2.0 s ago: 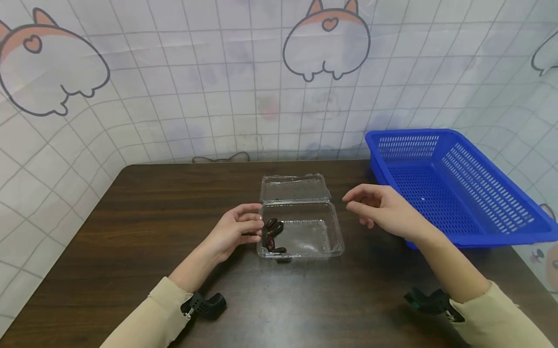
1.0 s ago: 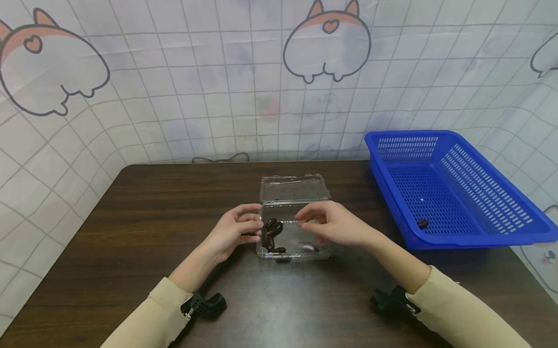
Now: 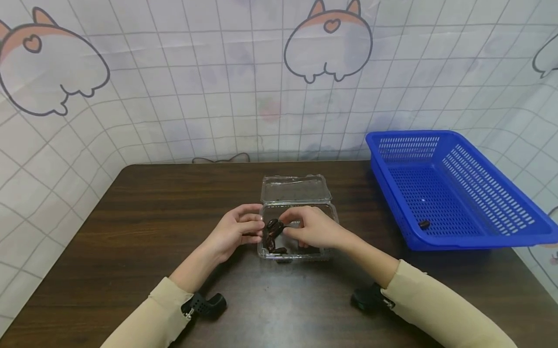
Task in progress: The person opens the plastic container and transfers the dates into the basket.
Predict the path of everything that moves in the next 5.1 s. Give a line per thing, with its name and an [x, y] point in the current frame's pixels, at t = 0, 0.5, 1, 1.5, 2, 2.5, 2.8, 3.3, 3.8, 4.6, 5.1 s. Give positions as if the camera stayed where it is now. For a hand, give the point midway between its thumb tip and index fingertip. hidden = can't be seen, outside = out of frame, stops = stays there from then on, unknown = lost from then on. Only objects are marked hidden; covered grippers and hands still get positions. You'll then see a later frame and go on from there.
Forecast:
dark brown date: [277, 230] [277, 230] [276, 232] [277, 234] [287, 224] [319, 206] [340, 193] [375, 181] [405, 177] [417, 196] [416, 209]
right hand: [281, 224] [279, 225] [279, 228] [279, 230] [289, 220] [321, 204] [343, 192] [377, 180] [408, 176] [414, 188] [399, 186]

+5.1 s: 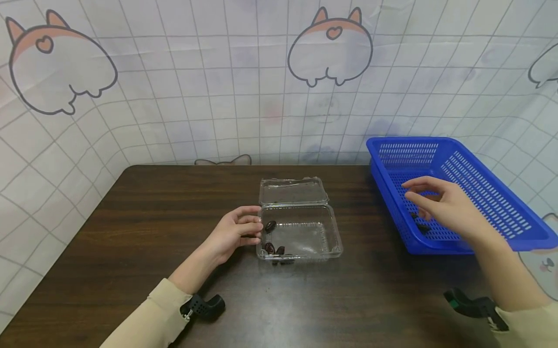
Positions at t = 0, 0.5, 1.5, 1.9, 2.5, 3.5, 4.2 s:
right hand: [397, 191] [345, 203] [291, 219] [283, 223] [275, 229] [270, 233] [277, 228]

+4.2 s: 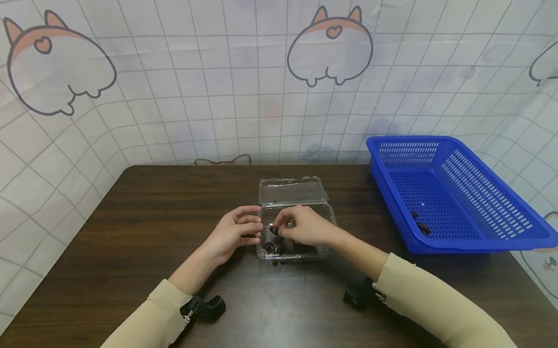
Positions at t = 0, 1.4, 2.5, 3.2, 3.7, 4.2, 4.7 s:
dark brown date: [275, 229] [358, 190] [411, 190] [421, 227] stops
right hand: [277, 227] [353, 191] [407, 190] [418, 193] [384, 192] [346, 205] [318, 215]

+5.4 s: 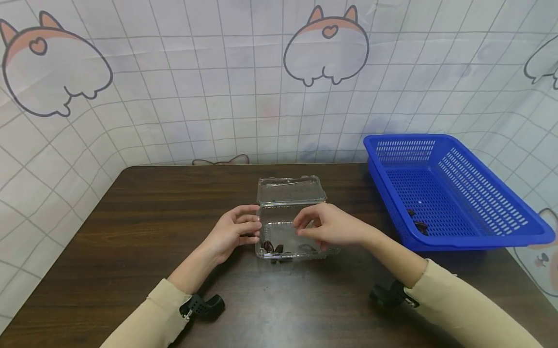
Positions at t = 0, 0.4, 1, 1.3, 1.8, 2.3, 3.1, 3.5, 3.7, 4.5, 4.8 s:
dark brown date: [279, 249] [279, 249] [279, 249] [278, 249] [277, 249] [279, 246] [303, 223] [317, 215] [331, 208] [374, 196] [388, 192]
right hand: [294, 229] [286, 236] [279, 243] [279, 245] [278, 247] [279, 242] [305, 220] [318, 212] [333, 207] [373, 194] [388, 190]

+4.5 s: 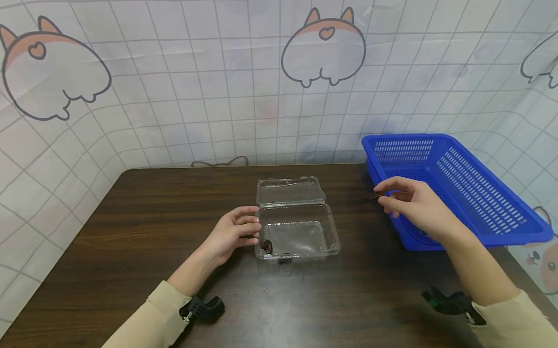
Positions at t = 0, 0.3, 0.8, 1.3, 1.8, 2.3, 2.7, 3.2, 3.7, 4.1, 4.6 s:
dark brown date: [373, 196] [387, 192] [401, 194] [410, 196] [417, 222] stops
right hand: [372, 194] [387, 190] [402, 189] [408, 191] [398, 192] [370, 193] [336, 208] [302, 222] [287, 233] [281, 243] [280, 248]

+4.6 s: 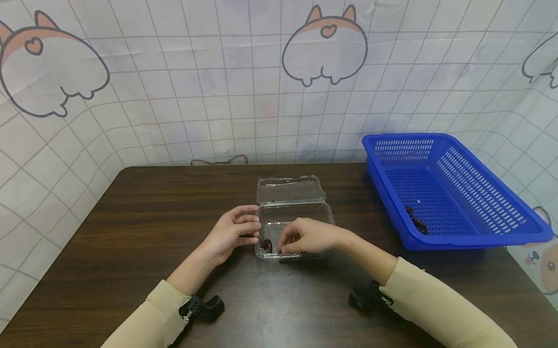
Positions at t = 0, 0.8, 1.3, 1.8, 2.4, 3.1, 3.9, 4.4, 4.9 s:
dark brown date: [285, 259] [284, 258] [280, 254] [282, 235] [309, 209] [350, 189] [389, 184] [405, 189] [416, 221]
right hand: [280, 247] [284, 250] [280, 248] [281, 234] [306, 209] [345, 189] [383, 183] [400, 189] [398, 192]

